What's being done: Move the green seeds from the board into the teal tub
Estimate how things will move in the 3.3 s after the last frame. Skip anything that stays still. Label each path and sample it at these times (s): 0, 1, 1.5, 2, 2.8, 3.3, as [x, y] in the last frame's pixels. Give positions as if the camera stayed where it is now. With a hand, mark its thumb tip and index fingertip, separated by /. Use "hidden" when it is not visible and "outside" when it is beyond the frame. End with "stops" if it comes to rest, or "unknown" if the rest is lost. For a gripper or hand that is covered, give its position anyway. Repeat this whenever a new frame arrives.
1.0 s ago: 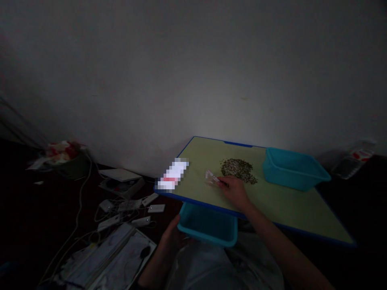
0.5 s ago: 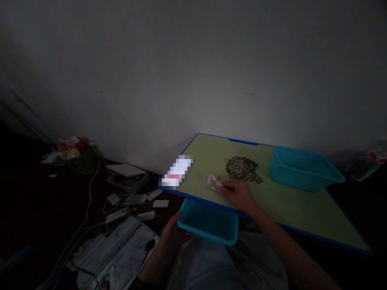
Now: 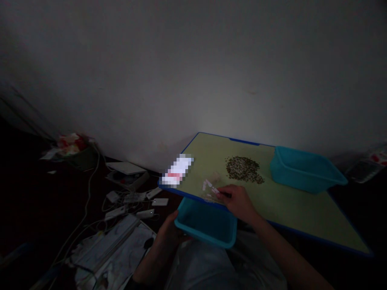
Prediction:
small clear plastic scraper: [210, 189] [221, 168] [214, 173] [204, 189] [226, 166] [204, 173]
right hand: [219, 194]/[215, 192] [225, 173]/[226, 172] [220, 178]/[220, 178] [212, 196]/[209, 196] [227, 171]/[227, 173] [210, 179]/[209, 177]

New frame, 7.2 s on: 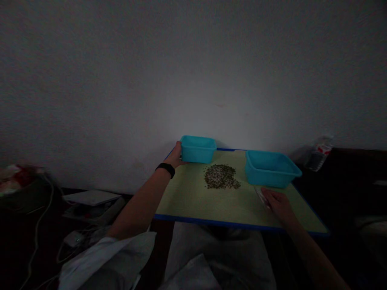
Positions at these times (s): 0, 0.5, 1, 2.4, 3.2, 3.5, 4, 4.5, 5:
teal plastic tub with green seeds: [271, 169] [271, 169] [271, 169] [223, 211] [208, 277] [214, 277] [213, 266] [219, 258] [214, 255]
small clear plastic scraper: [262, 197] [261, 198] [263, 198] [229, 287] [238, 169] [218, 174] [215, 177] [214, 179] [213, 180]
left hand: [186, 146]/[187, 146] [189, 146]/[190, 145] [181, 161]/[178, 156] [190, 203]/[198, 192] [152, 267]/[166, 244] [172, 253]/[182, 242] [185, 249]/[201, 246] [191, 242]/[202, 234] [185, 239]/[200, 233]
right hand: [264, 191]/[268, 204] [263, 192]/[268, 204] [264, 191]/[269, 205] [239, 252]/[233, 234] [245, 171]/[244, 172] [226, 176]/[224, 174] [222, 179]/[220, 176] [221, 181]/[219, 179] [220, 182]/[218, 181]

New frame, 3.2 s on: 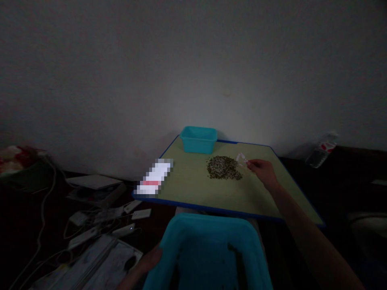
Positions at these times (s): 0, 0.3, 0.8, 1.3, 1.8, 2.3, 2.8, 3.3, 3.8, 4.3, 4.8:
teal plastic tub with green seeds: [209, 256] [214, 257] [214, 247] [219, 241] [214, 238] [212, 235] [207, 233] stops
small clear plastic scraper: [242, 160] [221, 165] [218, 167] [217, 169] [215, 170] [214, 171] [218, 174] [221, 171] [216, 173] stops
left hand: [159, 245]/[170, 226] [176, 234]/[185, 225] [188, 231]/[203, 230] [194, 226]/[203, 219] [188, 222]/[202, 218] [187, 220]/[200, 215] [182, 219]/[193, 212] [182, 219]/[193, 211] [182, 219]/[193, 212] [181, 224]/[194, 218] [180, 224]/[194, 219]
right hand: [248, 163]/[247, 163] [230, 167]/[227, 165] [225, 169]/[223, 167] [224, 171]/[222, 169] [223, 172]/[221, 171] [222, 175]/[220, 173] [227, 177]/[225, 177] [228, 174]/[227, 174] [224, 177]/[223, 176] stops

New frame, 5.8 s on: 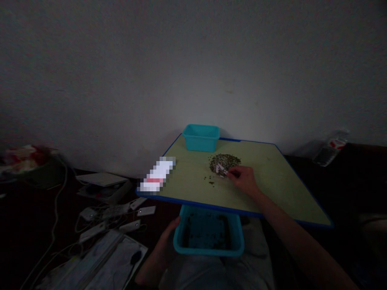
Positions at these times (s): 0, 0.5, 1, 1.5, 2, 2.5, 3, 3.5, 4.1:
teal plastic tub with green seeds: [209, 230] [208, 230] [207, 229] [204, 228] stops
small clear plastic scraper: [221, 171] [220, 172] [219, 171] [216, 172] [213, 170] [209, 177] [204, 191] [202, 190] [207, 183]
left hand: [183, 219]/[195, 215] [183, 218]/[194, 213] [182, 217]/[193, 213] [181, 216]/[193, 210] [179, 215]/[190, 212] [178, 214]/[188, 210] [178, 215]/[187, 212] [177, 216]/[184, 208] [177, 216]/[189, 211]
right hand: [229, 174]/[228, 174] [227, 176]/[226, 176] [227, 175]/[226, 175] [224, 176]/[223, 176] [220, 175]/[218, 174] [217, 180]/[216, 180] [213, 194]/[210, 195] [211, 193]/[209, 193] [217, 187]/[214, 186]

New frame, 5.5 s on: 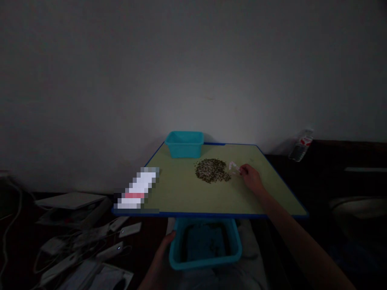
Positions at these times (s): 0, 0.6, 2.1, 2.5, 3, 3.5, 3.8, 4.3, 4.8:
small clear plastic scraper: [234, 168] [236, 178] [230, 176] stops
right hand: [242, 169]/[240, 171] [247, 180]/[244, 180] [239, 180]/[237, 180] stops

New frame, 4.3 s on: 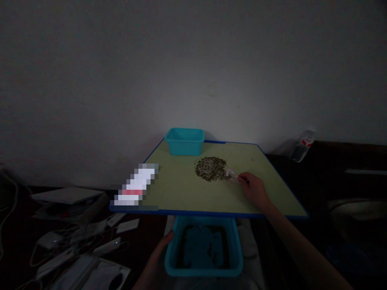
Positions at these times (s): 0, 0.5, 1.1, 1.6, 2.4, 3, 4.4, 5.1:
right hand: [241, 179]/[239, 179] [241, 179]/[239, 179] [239, 179]/[237, 178] [239, 180]/[236, 179] [238, 180]/[236, 180] [237, 180]/[235, 179] [234, 178]/[231, 177] [233, 179]/[231, 178]

